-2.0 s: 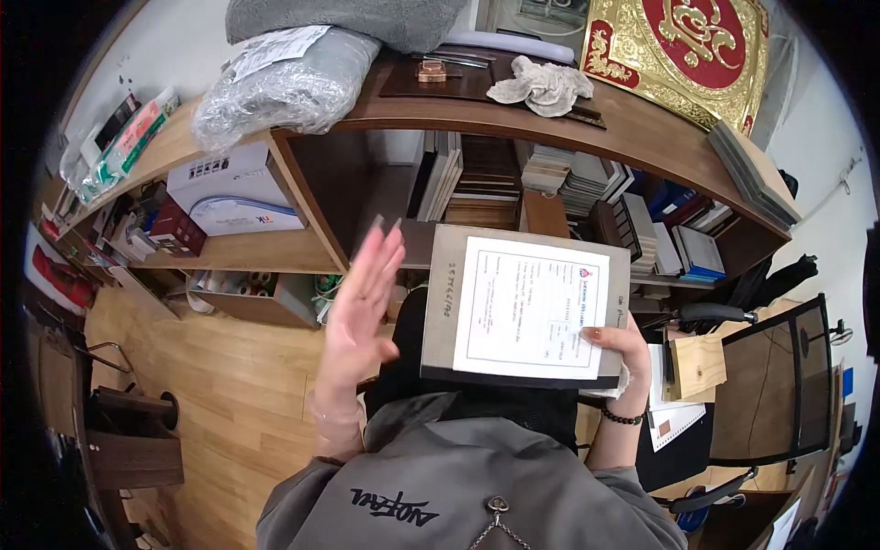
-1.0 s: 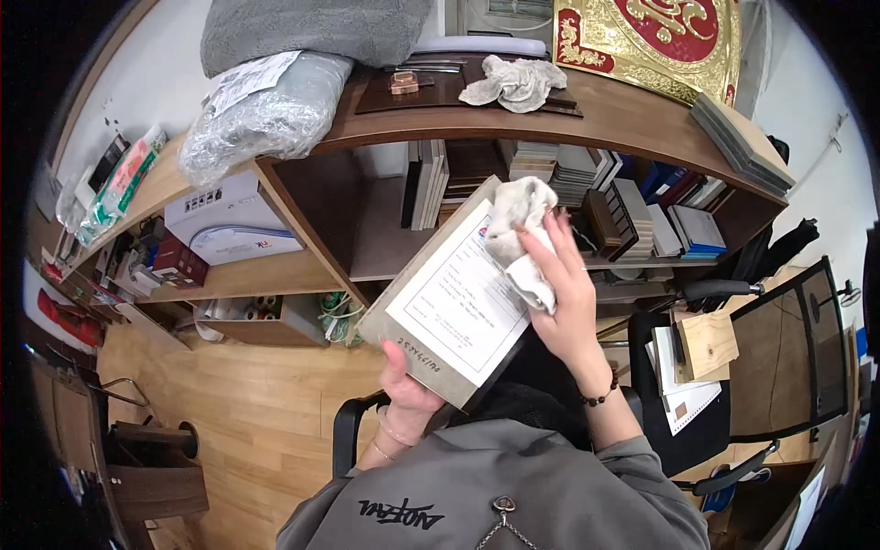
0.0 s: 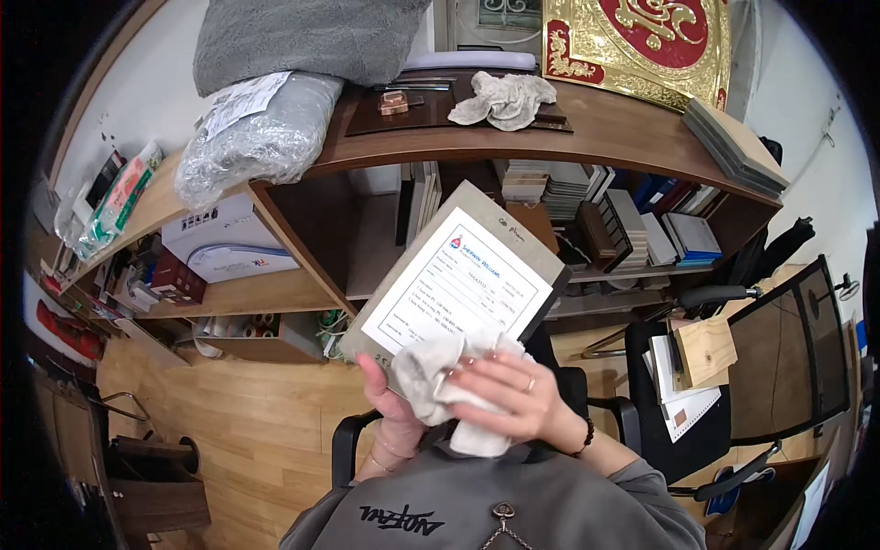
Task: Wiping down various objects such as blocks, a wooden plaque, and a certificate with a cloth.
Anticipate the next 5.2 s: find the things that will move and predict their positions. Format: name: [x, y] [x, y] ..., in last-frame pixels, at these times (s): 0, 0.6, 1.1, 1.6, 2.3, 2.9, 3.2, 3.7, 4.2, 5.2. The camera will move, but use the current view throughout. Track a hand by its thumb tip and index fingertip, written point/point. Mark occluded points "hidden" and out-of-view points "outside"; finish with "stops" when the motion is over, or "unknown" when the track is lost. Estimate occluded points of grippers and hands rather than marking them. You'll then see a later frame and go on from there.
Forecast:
Sherwin-Williams sample board with certificate label: [455, 286] [466, 317] [493, 314] [464, 352] [372, 205] [396, 197] [399, 200] [400, 207] [397, 202] [381, 201]
white wiping cloth: [451, 385] [537, 273] [561, 306] [553, 322] [647, 367] [642, 367] [639, 367] [635, 366] [634, 364] [466, 248]
left hand: [355, 356]/[408, 302] [422, 402]/[442, 340] [506, 393]/[504, 323] [431, 317]/[449, 311] [371, 209]/[367, 204] [402, 188]/[394, 178] [411, 185]/[399, 176] [410, 183]/[391, 176] [404, 193]/[387, 184] [420, 219]/[381, 207]
right hand: [480, 397]/[474, 376] [515, 327]/[540, 270] [531, 315]/[533, 266] [542, 322]/[544, 299] [655, 363]/[655, 348] unknown

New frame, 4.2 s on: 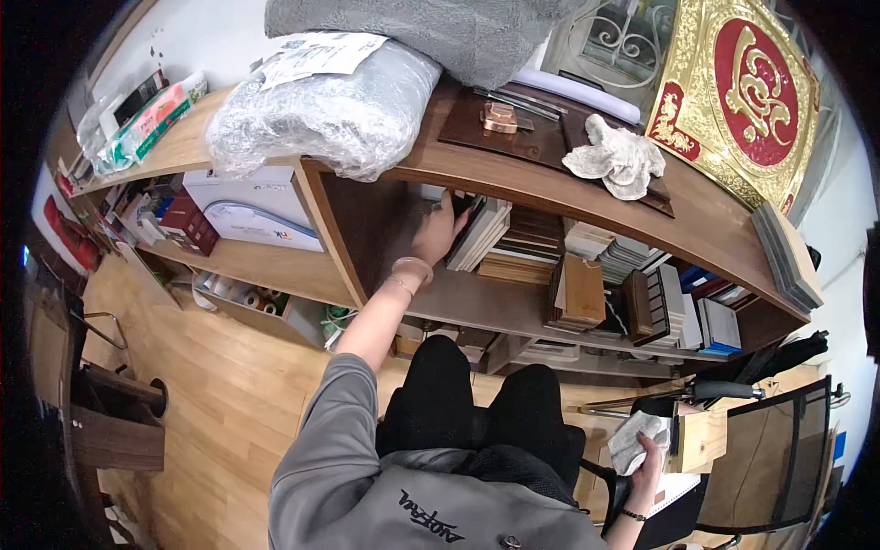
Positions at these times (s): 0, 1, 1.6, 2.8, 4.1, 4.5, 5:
Sherwin-Williams sample board with certificate label: [458, 224] [440, 215] [437, 220] [447, 229] stops
white wiping cloth: [637, 441] [523, 300] [496, 192] [534, 266] [548, 387] [629, 486] [636, 477]
left hand: [461, 211]/[445, 195] [469, 243]/[430, 217] [465, 258]/[439, 223] [475, 278]/[430, 233] [457, 283]/[428, 246] [481, 291]/[472, 258] [498, 402]/[504, 374]
right hand: [643, 435]/[642, 425] [524, 264]/[504, 237] [557, 197]/[562, 184] [562, 222]/[571, 221] [564, 349]/[574, 327] [679, 474]/[675, 469] [688, 454]/[682, 452]

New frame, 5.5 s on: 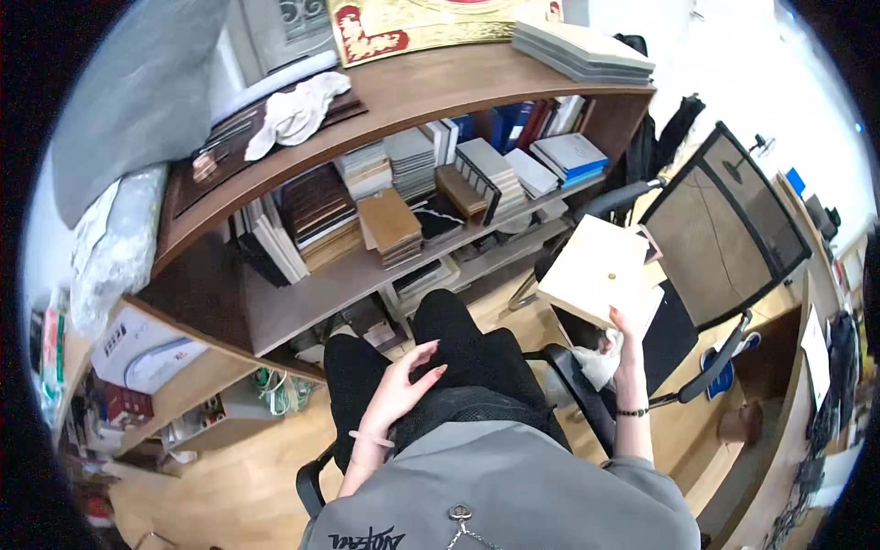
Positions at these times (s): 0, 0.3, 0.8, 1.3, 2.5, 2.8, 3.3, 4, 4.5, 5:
white wiping cloth: [600, 360] [532, 384] [412, 419] [255, 469] [282, 352] [280, 456] [293, 469] [317, 513] [256, 477] [198, 461]
knotted wooden plaque: [595, 272] [484, 262] [268, 410] [273, 447] [257, 457] [257, 465] [257, 486] [256, 461] [253, 466] [265, 469]
left hand: [438, 373]/[436, 343] [379, 370]/[412, 331] [268, 452]/[267, 416] [264, 476]/[264, 439] [267, 502]/[247, 457] [262, 511]/[242, 463] [265, 530]/[239, 470] [261, 497]/[245, 454] [270, 492]/[262, 458] [270, 504]/[252, 463]
right hand: [615, 312]/[609, 308] [551, 341]/[535, 320] [346, 366]/[351, 369] [204, 419]/[201, 394] [290, 366]/[286, 328] [279, 460]/[252, 421] [271, 476]/[274, 459] [350, 513]/[300, 514] [278, 469]/[237, 461] [216, 455]/[178, 462]

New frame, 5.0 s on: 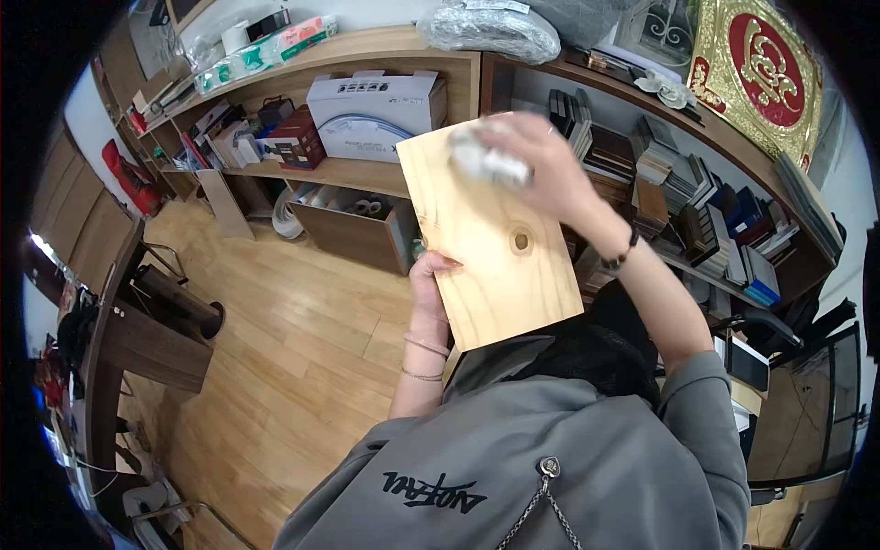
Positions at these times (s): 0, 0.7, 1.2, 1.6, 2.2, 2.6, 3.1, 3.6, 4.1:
white wiping cloth: [487, 155] [460, 192] [521, 144] [486, 237] [458, 321] [456, 322] [476, 238] [570, 213] [599, 187]
knotted wooden plaque: [488, 231] [485, 231] [482, 225] [450, 220] [453, 215] [450, 216] [423, 207] [481, 178] [448, 210]
left hand: [444, 261]/[463, 225] [447, 269]/[470, 231] [440, 252]/[456, 222] [415, 233]/[445, 209] [408, 231]/[448, 207] [405, 233]/[446, 207] [403, 244]/[425, 204] [410, 217]/[384, 199] [412, 222]/[438, 205]
right hand: [501, 171]/[477, 135] [481, 203]/[457, 174] [515, 210]/[497, 167] [502, 264]/[494, 232] [487, 339]/[465, 324] [489, 332]/[464, 317] [493, 286]/[473, 227] [558, 230]/[545, 195] [588, 197]/[608, 160]

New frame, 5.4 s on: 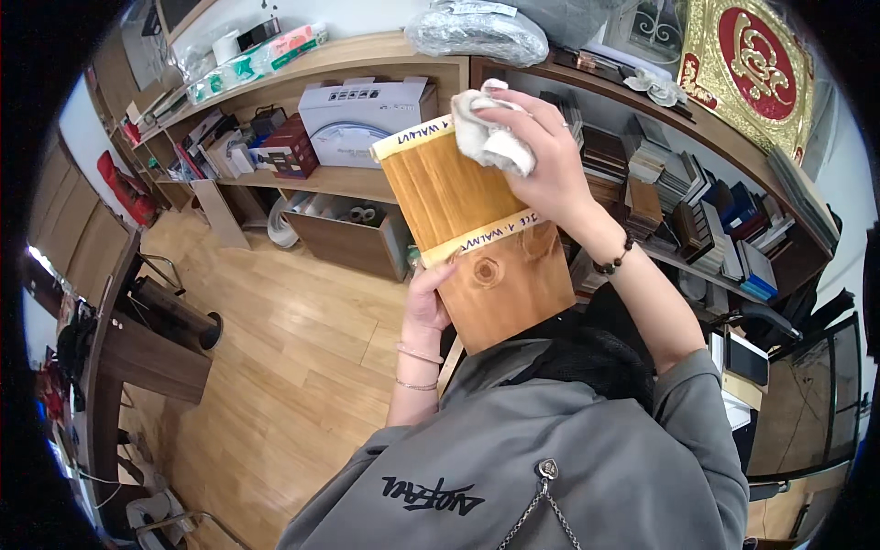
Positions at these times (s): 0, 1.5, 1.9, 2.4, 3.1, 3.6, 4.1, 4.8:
white wiping cloth: [490, 129] [491, 253] [537, 234] [545, 304] [551, 250] [513, 204] [630, 312] [622, 300]
knotted wooden plaque: [476, 227] [440, 212] [451, 224] [479, 243] [509, 189] [503, 147] [515, 149] [521, 153]
left hand: [430, 247]/[453, 228] [405, 237]/[436, 215] [412, 235]/[437, 216] [452, 239]/[467, 230] [493, 136]/[513, 154] [511, 133]/[503, 132] [527, 102]/[517, 99] [535, 107]/[525, 103]
right hand: [489, 168]/[481, 125] [497, 306]/[481, 282] [539, 279]/[526, 256] [557, 327]/[547, 308] [543, 207]/[516, 216] [518, 173]/[495, 181] [642, 297]/[618, 296] [638, 286]/[612, 286]

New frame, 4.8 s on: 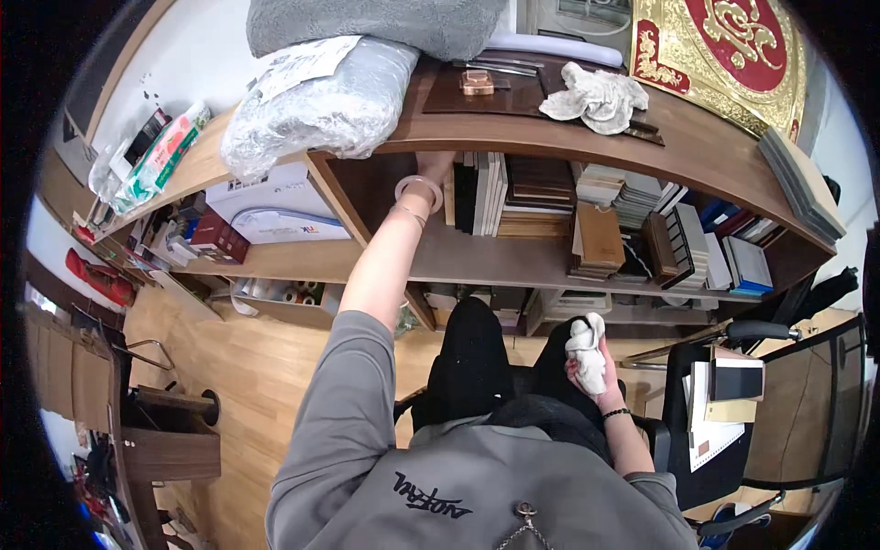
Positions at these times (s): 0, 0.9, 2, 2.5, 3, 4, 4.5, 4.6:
white wiping cloth: [587, 353] [467, 396] [565, 364] [701, 404] [696, 396] [690, 435] [628, 465] [616, 463]
black panel with white edge strip: [737, 382] [737, 382] [737, 382] [743, 381] [741, 379] [731, 349] [595, 321] [577, 328]
left hand: [453, 134]/[442, 128] [455, 293]/[439, 275] [474, 397]/[457, 367] [480, 400]/[469, 368] [530, 402]/[531, 365] outside/[410, 549] [446, 445]/[414, 292] [481, 393]/[530, 332]
right hand: [606, 333]/[574, 338] [493, 397]/[466, 388] [590, 381]/[568, 376] [726, 388]/[721, 382] [722, 385]/[714, 386] [739, 395]/[727, 386] [648, 392]/[630, 361] [621, 411]/[595, 383]

